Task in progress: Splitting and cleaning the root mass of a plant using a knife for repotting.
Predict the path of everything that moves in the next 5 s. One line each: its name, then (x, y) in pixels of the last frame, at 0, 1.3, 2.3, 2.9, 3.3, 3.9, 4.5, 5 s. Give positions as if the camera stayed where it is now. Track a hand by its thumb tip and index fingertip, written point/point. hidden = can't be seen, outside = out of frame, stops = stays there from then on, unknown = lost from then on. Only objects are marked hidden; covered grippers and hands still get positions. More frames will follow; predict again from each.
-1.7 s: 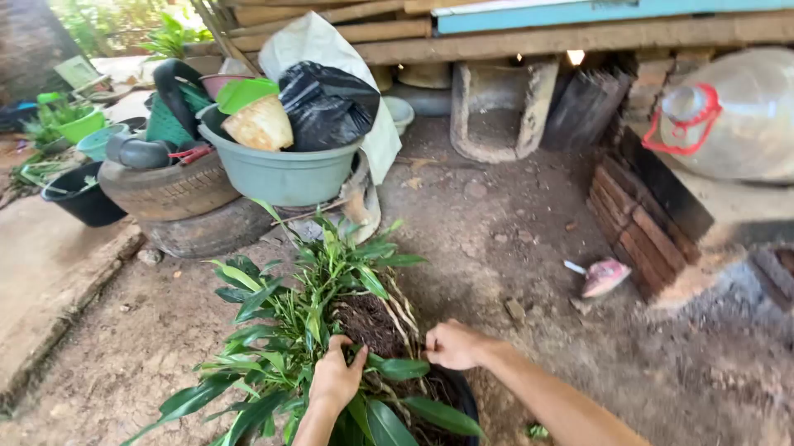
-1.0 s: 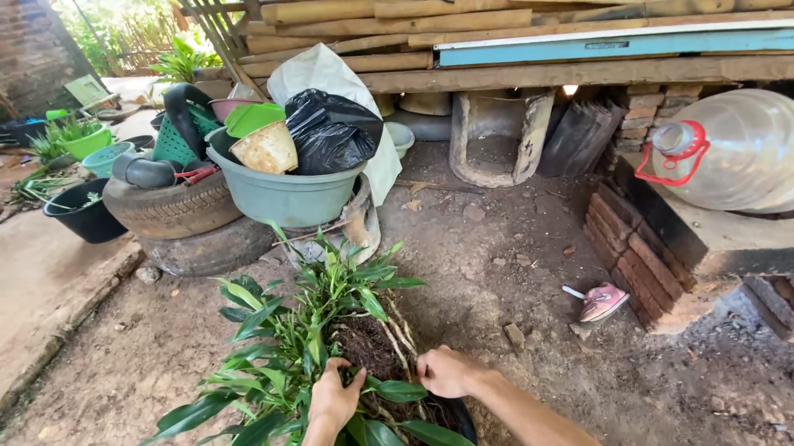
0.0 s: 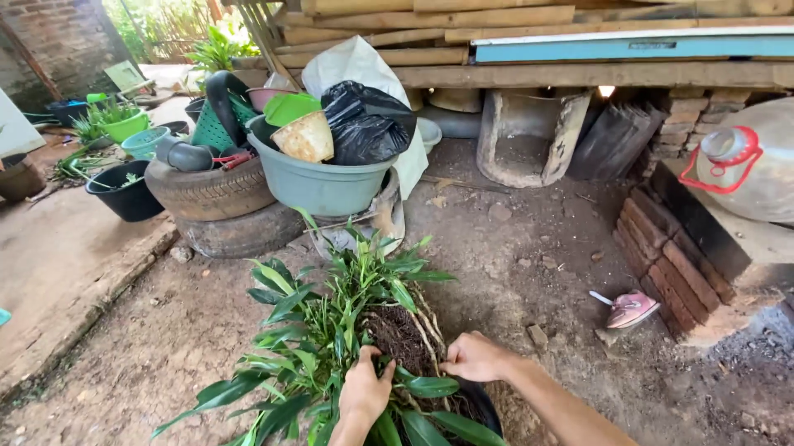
leafy green plant with root mass: (356, 337) (356, 334) (348, 353) (350, 347) (351, 350) (350, 352) (350, 357) (353, 347)
left hand: (392, 363)/(375, 353) (405, 358)/(373, 351) (407, 361)/(368, 336) (410, 361)/(371, 335) (409, 364)/(371, 336) (410, 362)/(371, 338) (407, 367)/(373, 339) (403, 371)/(374, 336)
right hand: (443, 368)/(451, 372) (414, 345)/(433, 325) (414, 356)/(440, 321) (415, 355)/(444, 321) (417, 352)/(443, 323) (419, 350)/(448, 324) (417, 356)/(440, 336) (420, 335)/(444, 341)

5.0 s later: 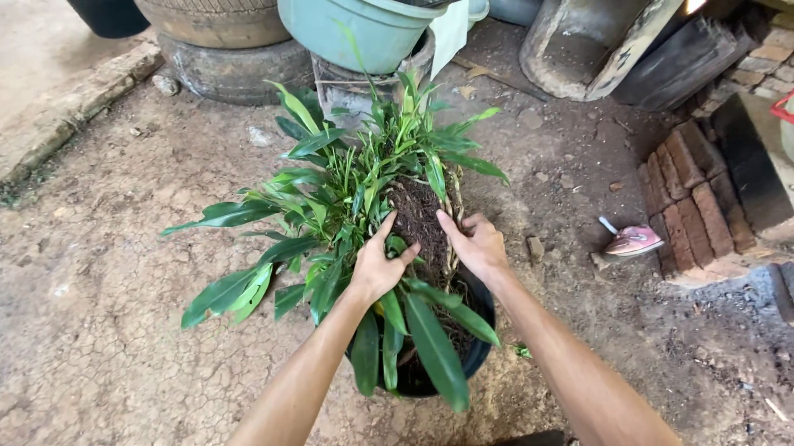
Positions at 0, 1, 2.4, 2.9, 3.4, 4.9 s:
large knife with wooden handle: (533, 441) (533, 441) outside (530, 392) (569, 205) (543, 216)
left hand: (419, 249)/(392, 211) (465, 274)/(452, 248) (510, 383)/(508, 355) (515, 353)/(517, 318) (437, 252)/(417, 221) (383, 256)/(386, 237)
right hand: (442, 218)/(461, 231) (484, 253)/(488, 247) outside (516, 417)/(490, 380) (561, 175)/(598, 158) (581, 226)/(572, 221)

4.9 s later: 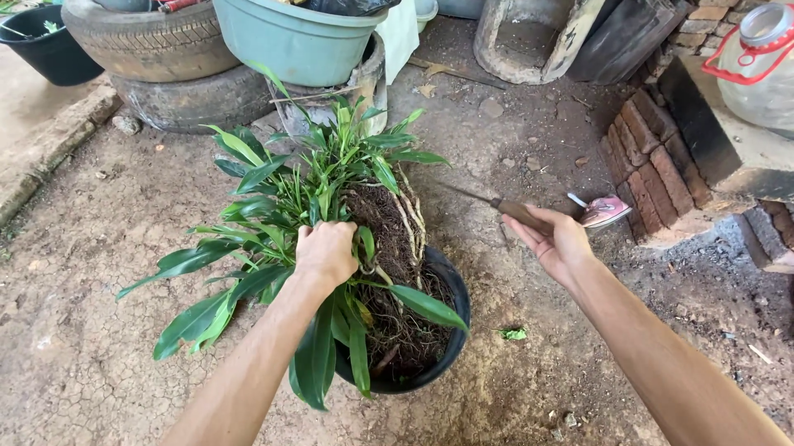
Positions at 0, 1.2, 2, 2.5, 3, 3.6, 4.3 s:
large knife with wooden handle: (495, 203) (390, 228) (376, 231) (386, 217) (388, 215) (386, 222) (406, 227)
left hand: (347, 260)/(349, 241) (367, 278)/(352, 259) (367, 243)/(357, 231) (383, 263)/(380, 277) (366, 240)/(349, 243) (365, 243)/(370, 258) (350, 264)/(353, 261)
right hand: (535, 208)/(528, 204) (385, 267)/(383, 262) (372, 262)/(377, 253) (373, 258)/(373, 255) (374, 254)/(373, 253) (374, 251)/(372, 248) (391, 251)/(388, 248)

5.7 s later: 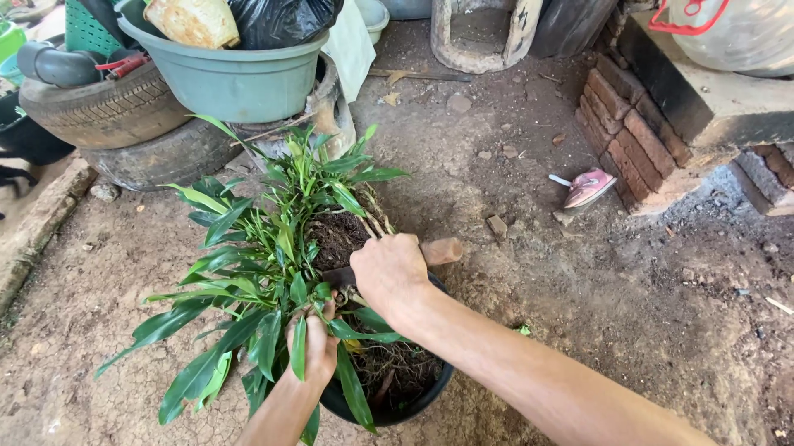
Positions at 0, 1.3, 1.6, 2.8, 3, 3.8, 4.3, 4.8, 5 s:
leafy green plant with root mass: (298, 254) (299, 255) (296, 255) (309, 266) (311, 267) (313, 275) (304, 274) stops
large knife with wooden handle: (378, 266) (376, 271) (372, 273) (396, 274) (396, 275) (402, 279) (389, 265) (399, 259) (400, 266)
left hand: (324, 306)/(322, 294) (329, 311)/(331, 302) (333, 315)/(332, 298) (345, 308)/(340, 303) (346, 307)/(334, 305) (349, 311)/(338, 306) (346, 303)/(341, 296) (350, 282)/(342, 274) (356, 290)/(340, 270)
right hand: (372, 274)/(377, 280) (369, 289)/(377, 284) (367, 284)/(374, 286) (368, 285)/(384, 285) (366, 288)/(384, 288) (367, 293)/(391, 293) (362, 267)/(385, 271) (385, 265)/(390, 262) (386, 269)/(405, 277)

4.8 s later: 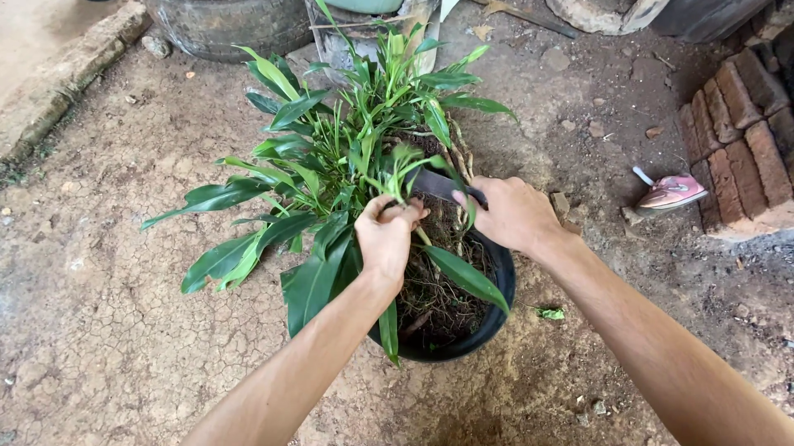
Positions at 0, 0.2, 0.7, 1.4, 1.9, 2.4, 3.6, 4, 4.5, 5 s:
large knife with wooden handle: (478, 198) (471, 207) (464, 217) (468, 221) (464, 218) (471, 219) (460, 214) (456, 222) (459, 218) (465, 222)
right hand: (463, 199)/(464, 199) (458, 205)/(470, 220) (462, 220)/(457, 230) (468, 226)/(465, 236) (467, 226)/(465, 240) (473, 215)/(472, 217) (464, 221)/(476, 225) (460, 222)/(475, 231) (464, 227)/(473, 232) (468, 229)/(469, 229)

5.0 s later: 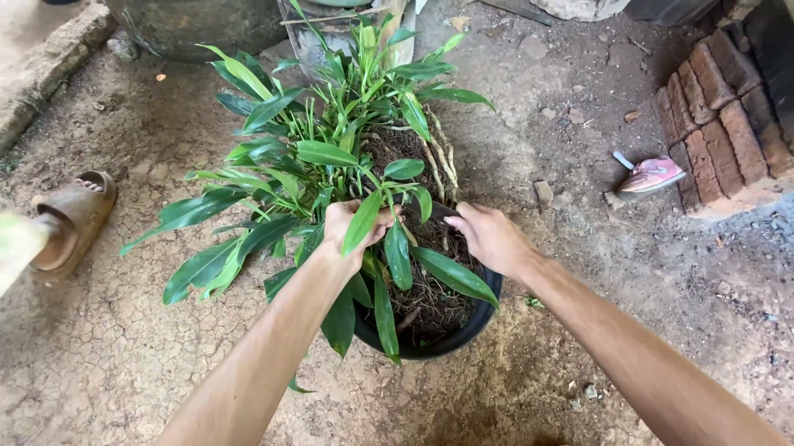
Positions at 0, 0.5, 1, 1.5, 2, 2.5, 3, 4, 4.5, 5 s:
large knife with wooden handle: (449, 216) (445, 214) (435, 211) (431, 215) (432, 214) (440, 203) (438, 192) (440, 218) (454, 189) (446, 217)
left hand: (396, 210)/(385, 209) (384, 216)/(382, 207) (385, 217)/(384, 207) (379, 224)/(385, 212) (378, 225)/(384, 212) (395, 209)/(389, 209) (374, 196)/(373, 204) (370, 198)/(369, 196) (387, 187)/(401, 180) (362, 180)/(371, 184)
right hand: (452, 222)/(454, 223) (448, 223)/(452, 227) (439, 222)/(442, 225) (429, 222)/(439, 229) (432, 227)/(439, 233) (437, 203)/(436, 207) (436, 196)/(437, 206) (429, 214)/(438, 229) (427, 184)/(431, 201) (434, 205)/(440, 228)

